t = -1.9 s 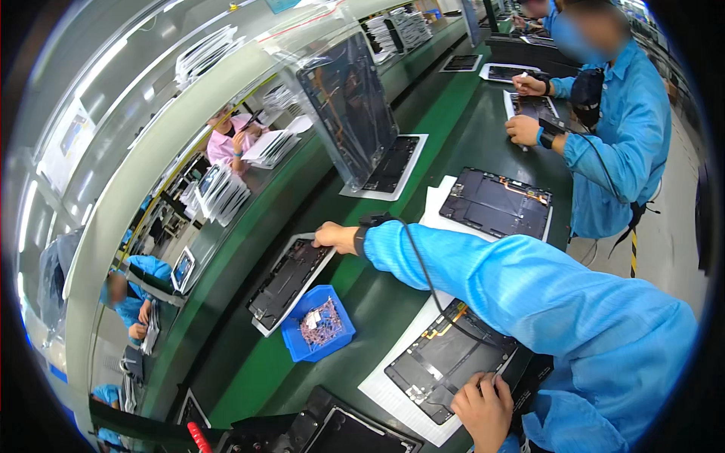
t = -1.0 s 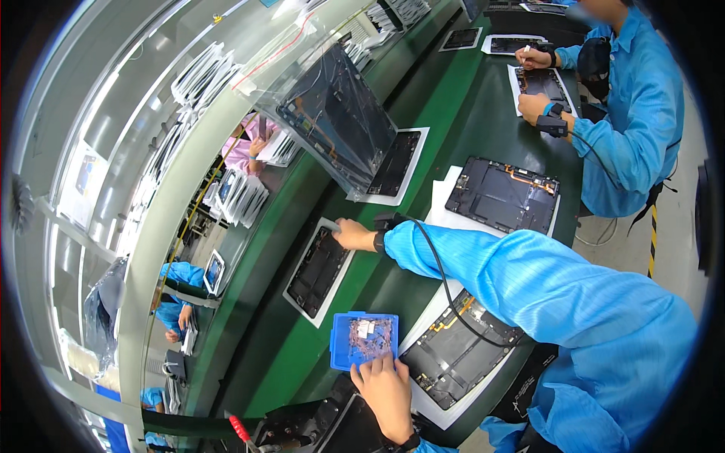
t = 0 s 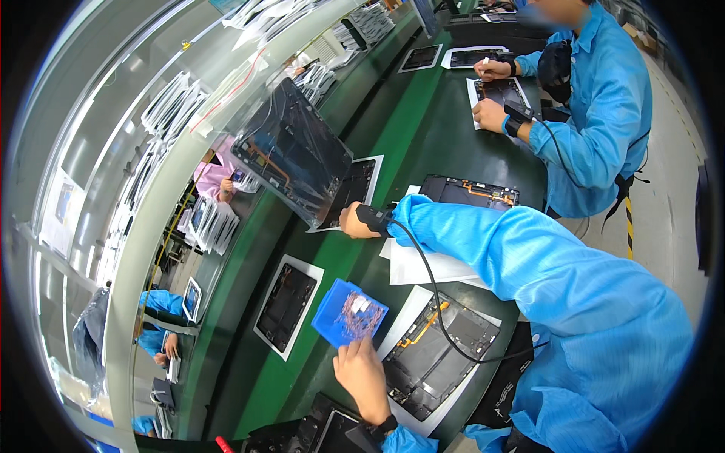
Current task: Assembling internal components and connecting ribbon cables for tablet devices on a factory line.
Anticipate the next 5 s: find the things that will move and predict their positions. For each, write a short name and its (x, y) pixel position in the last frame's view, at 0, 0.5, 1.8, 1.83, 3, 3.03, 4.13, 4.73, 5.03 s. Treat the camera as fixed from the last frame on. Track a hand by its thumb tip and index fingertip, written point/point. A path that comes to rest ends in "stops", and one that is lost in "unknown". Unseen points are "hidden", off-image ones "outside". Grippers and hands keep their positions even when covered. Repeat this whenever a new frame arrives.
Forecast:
black tablet back housing with orange ribbon cable: (350, 191) (374, 169) (451, 345) stops
blue plastic parts bin: (349, 316) (359, 291) (335, 352) stops
white foam sheet: (353, 197) (376, 176) (448, 358) (446, 358) (450, 350) stops
small component with thin wires: hidden hidden hidden hidden hidden hidden (437, 350) (461, 342) (464, 309)
left hand: (370, 345)/(368, 335) (379, 327)/(380, 319) (352, 389)/(348, 374) (351, 392)/(347, 376) (450, 398)/(449, 385) (451, 397)/(448, 386) (429, 345)/(436, 343) (456, 344)/(463, 345) (441, 310)/(432, 304)
right hand: (362, 230)/(360, 222) (389, 143)/(399, 135) (512, 318)/(494, 300) (509, 319)/(492, 301) (351, 344)/(348, 340) (349, 345)/(347, 340) (462, 347)/(450, 342) (469, 338)/(470, 331) (479, 296)/(478, 292)

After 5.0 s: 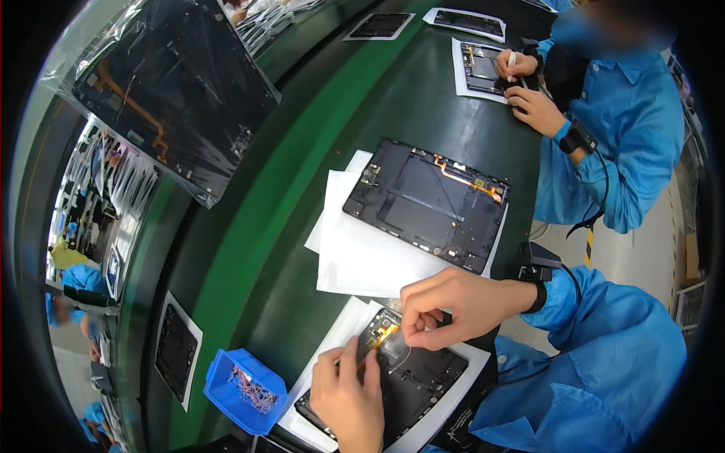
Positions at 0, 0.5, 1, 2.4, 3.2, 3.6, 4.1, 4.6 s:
small component with thin wires: (397, 358) (384, 331) (374, 364) (379, 359) (377, 359) (378, 356) (376, 355) hidden
left hand: (365, 355)/(352, 346) (365, 345)/(364, 335) (365, 374)/(368, 361) (372, 370)/(370, 358) (368, 361)/(361, 359) (366, 366)/(364, 346) (368, 363)/(363, 342) (371, 374)/(375, 349)
right hand: (417, 346)/(416, 338) (415, 309)/(415, 307) (363, 352)/(368, 338) (378, 346)/(376, 333) (394, 349)/(388, 343) (396, 352)/(394, 344) (391, 357)/(388, 349) (394, 355)/(390, 351)

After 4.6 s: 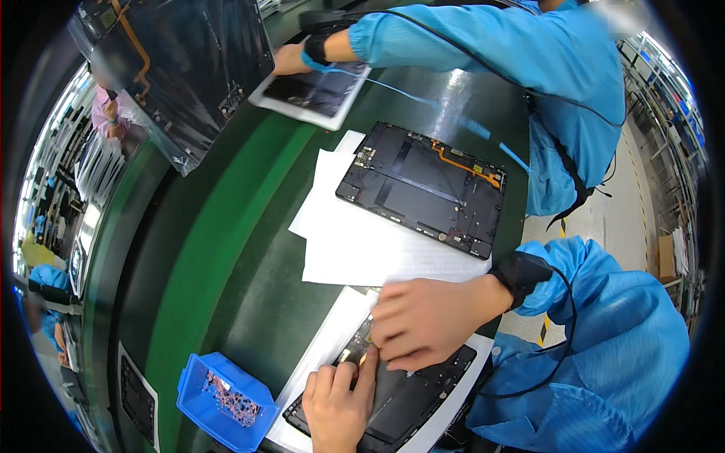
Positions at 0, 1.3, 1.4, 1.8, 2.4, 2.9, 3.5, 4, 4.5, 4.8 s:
black tablet back housing with orange ribbon cable: (383, 385) (383, 385) (383, 385) (383, 385) (381, 392) outside outside hidden hidden hidden
left hand: (367, 378)/(372, 349) (379, 367)/(381, 341) (387, 377)/(388, 346) outside (370, 444)/(359, 444) outside outside outside outside outside
right hand: (394, 355)/(390, 350) (259, 397)/(255, 390) (255, 425)/(247, 415) (362, 359)/(381, 337) (472, 319)/(471, 307) outside outside unknown

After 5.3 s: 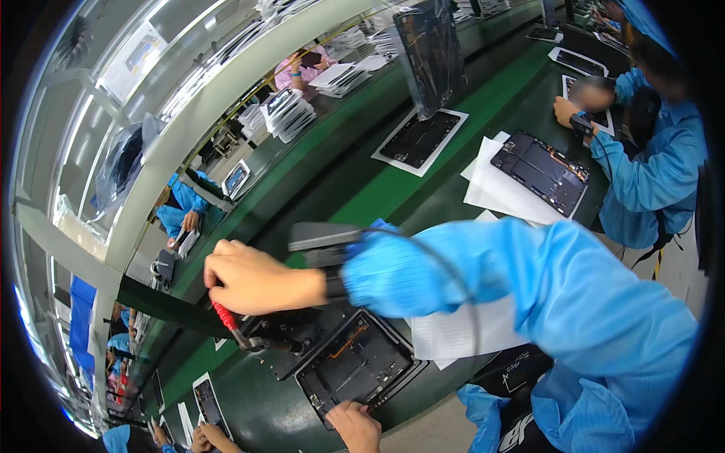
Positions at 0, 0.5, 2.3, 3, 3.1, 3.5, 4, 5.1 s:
black tablet back housing with orange ribbon cable: (355, 368) (495, 299) (295, 249) stops
black tablet back housing with orange ribbon cable: (420, 138) (420, 138) (420, 138) (391, 165) (396, 160) (430, 171) (501, 267) (490, 290)
white foam sheet: (464, 328) (464, 328) (294, 252) stops
left hand: (362, 408)/(362, 404) (464, 384)/(468, 377) (496, 346)/(492, 334) (501, 339)/(501, 330) (502, 338)/(501, 330) (499, 334)/(499, 327) (434, 354)/(433, 355) (488, 267)/(479, 272)
right hand: (210, 285)/(217, 281) (518, 290)/(520, 300) (305, 236)/(310, 234) (429, 144)/(433, 140) (435, 141)/(437, 139) (470, 165)/(464, 168) (564, 250)/(553, 233) (382, 263)/(390, 252)

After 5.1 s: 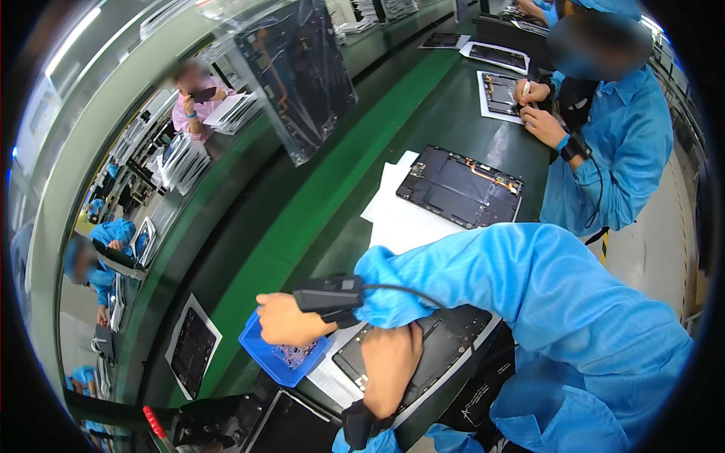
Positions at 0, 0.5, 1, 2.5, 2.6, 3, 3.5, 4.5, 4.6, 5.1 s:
small component with thin wires: hidden (279, 334) (392, 314) (399, 309) (399, 308) (411, 303) (413, 301) (408, 310) stops
left hand: (413, 322)/(403, 328) (421, 315)/(413, 317) (372, 312)/(387, 313) (394, 310)/(389, 306) (395, 304)/(386, 300) (400, 305)/(401, 290) (402, 319)/(402, 310) (408, 330)/(410, 317) stops
right hand: (290, 339)/(296, 324) (282, 328)/(286, 320) (400, 305)/(383, 294) (401, 256)/(405, 254) (399, 256)/(404, 254) (404, 245)/(406, 246) (414, 276)/(418, 273) (410, 294)/(408, 292) stops

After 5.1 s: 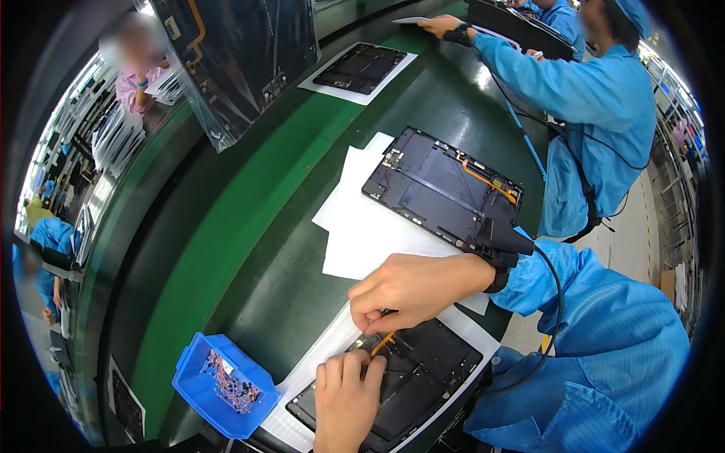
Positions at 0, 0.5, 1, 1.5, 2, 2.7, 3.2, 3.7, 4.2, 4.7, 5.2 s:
small component with thin wires: (379, 351) (378, 350) hidden hidden hidden (377, 341) (376, 343) (370, 362) (364, 356) (367, 358) (384, 326)
left hand: (380, 373)/(380, 359) (380, 373)/(380, 359) (376, 372)/(381, 356) (376, 371)/(382, 355) (377, 370)/(380, 355) (375, 371)/(379, 356) (377, 370)/(380, 357) (346, 359)/(348, 363) (359, 362)/(359, 357) (368, 369)/(367, 362) (380, 359)/(382, 331)
right hand: (377, 329)/(375, 323) (376, 332)/(372, 326) (378, 331)/(378, 324) (376, 329)/(376, 321) (392, 336)/(383, 324) (386, 323)/(383, 317) (377, 331)/(374, 323) (389, 346)/(387, 338) (370, 352)/(356, 347) (374, 356)/(373, 346) (388, 313)/(388, 306)

